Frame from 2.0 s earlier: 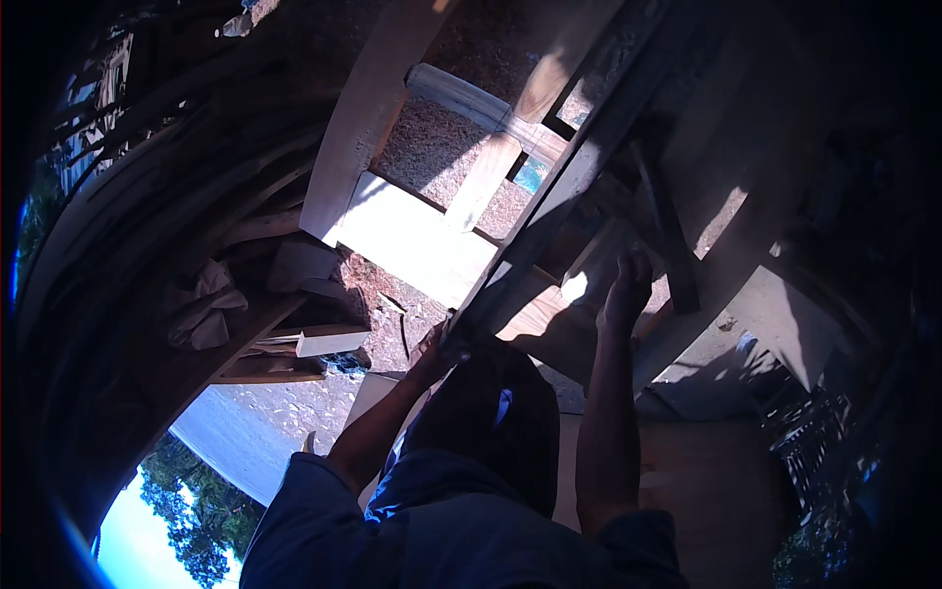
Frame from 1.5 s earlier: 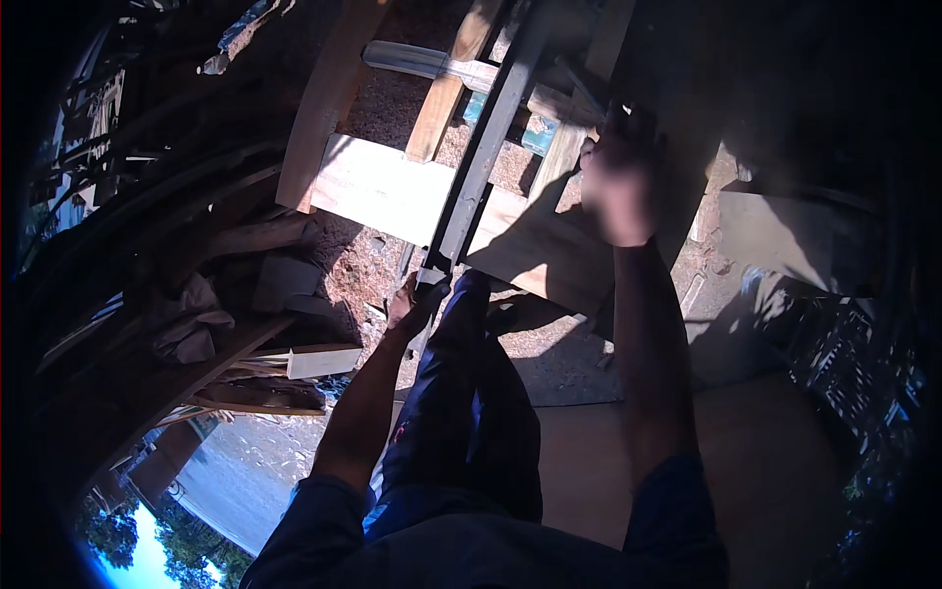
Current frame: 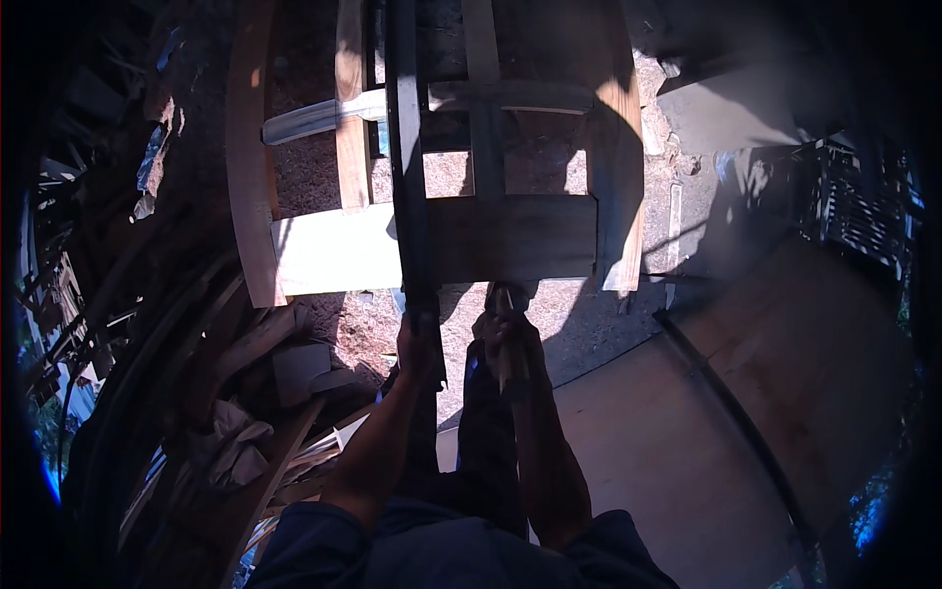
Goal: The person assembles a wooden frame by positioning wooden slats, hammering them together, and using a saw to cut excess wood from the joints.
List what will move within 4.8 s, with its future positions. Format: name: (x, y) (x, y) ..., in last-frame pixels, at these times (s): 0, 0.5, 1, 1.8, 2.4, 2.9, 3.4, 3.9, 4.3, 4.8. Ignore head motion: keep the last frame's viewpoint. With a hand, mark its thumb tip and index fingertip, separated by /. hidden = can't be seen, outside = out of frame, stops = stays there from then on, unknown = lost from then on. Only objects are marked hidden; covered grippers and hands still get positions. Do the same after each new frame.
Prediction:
wooden-handled hammer: (508, 336) (580, 352) (587, 227) (610, 258) (602, 279) stops
long metal bar clamp: (408, 147) (412, 152) (417, 160) (413, 188) (389, 205) (378, 173) (402, 160) (395, 139) (407, 171) (405, 179)
metal clamp crank handle: hidden hidden hidden hidden hidden hidden (482, 381) (469, 385) (461, 384) (453, 369)
left hand: (424, 317)/(424, 314) (432, 318)/(427, 313) (435, 313)/(430, 306) (431, 306)/(429, 303) (418, 303)/(422, 310) (410, 293)/(417, 304) (410, 298)/(402, 299) (424, 379)/(429, 350) (423, 392)/(439, 363) (418, 380)/(433, 358)
right hand: (505, 315)/(502, 324) (556, 371)/(572, 356) (567, 246)/(580, 230) (603, 295)/(623, 284) (436, 334)/(419, 327) (390, 336)/(392, 330) (459, 392)/(442, 371) (532, 353)/(519, 348) (529, 345)/(517, 341) (523, 330)/(512, 324)

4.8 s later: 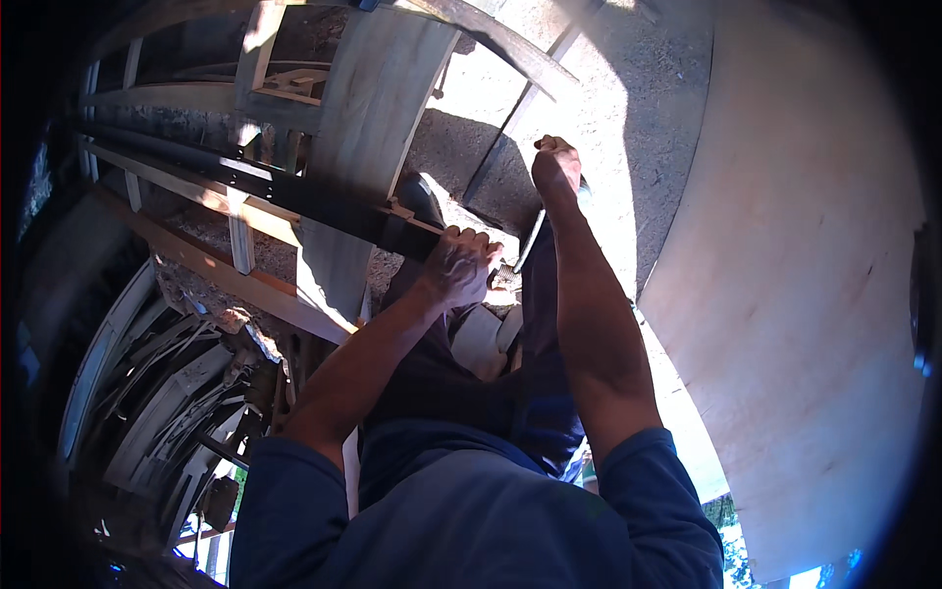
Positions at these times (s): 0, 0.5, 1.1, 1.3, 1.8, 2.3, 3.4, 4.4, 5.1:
long metal bar clamp: (287, 188) (285, 197) (273, 194) (268, 183) (257, 177) (257, 193) (282, 193) (264, 155) (256, 185)
metal clamp crank handle: (530, 243) (528, 248) (510, 258) (524, 245) (501, 303) (488, 326) (528, 330) hidden hidden
left hand: (498, 286)/(489, 255) (491, 286)/(482, 259) (489, 289)/(481, 270) (488, 279)/(481, 268) (492, 289)/(496, 263) (468, 281)/(474, 266) (471, 277)/(481, 256) (454, 257)/(467, 244) (463, 281)/(470, 256)
right hand: (551, 141)/(545, 146) (541, 150)/(534, 159) (512, 181)/(513, 183) (523, 175)/(523, 181) (534, 250)/(518, 247) (493, 350)/(471, 359) (541, 344)/(566, 325) (564, 180)/(566, 175) (476, 248)/(486, 233)

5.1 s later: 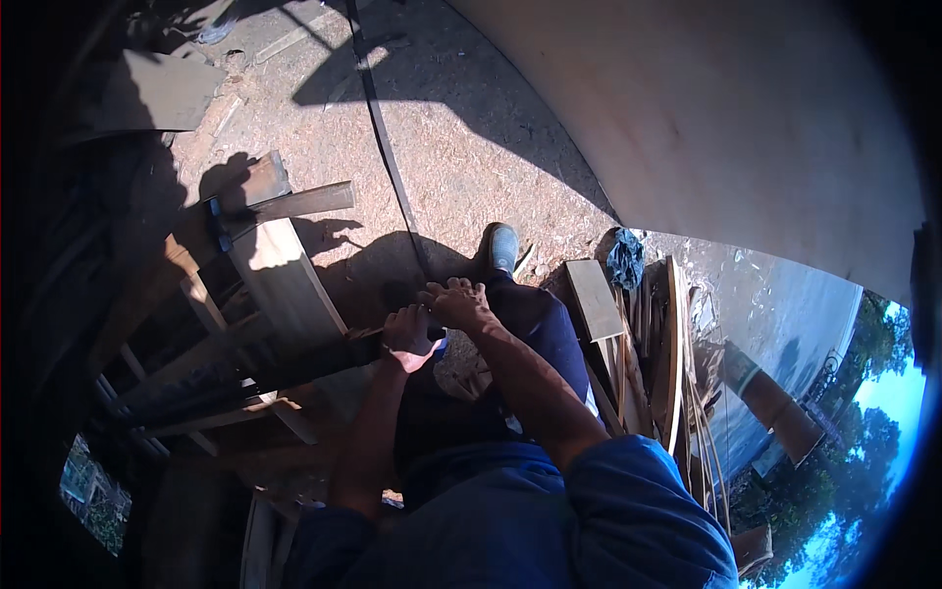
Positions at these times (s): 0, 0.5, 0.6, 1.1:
left hand: (434, 335)/(419, 315) (436, 332)/(433, 323) (435, 326)/(432, 315) (396, 348)/(365, 353)
right hand: (415, 306)/(420, 292) (340, 272)/(314, 231) (283, 239)/(247, 194) (322, 187)/(278, 162)

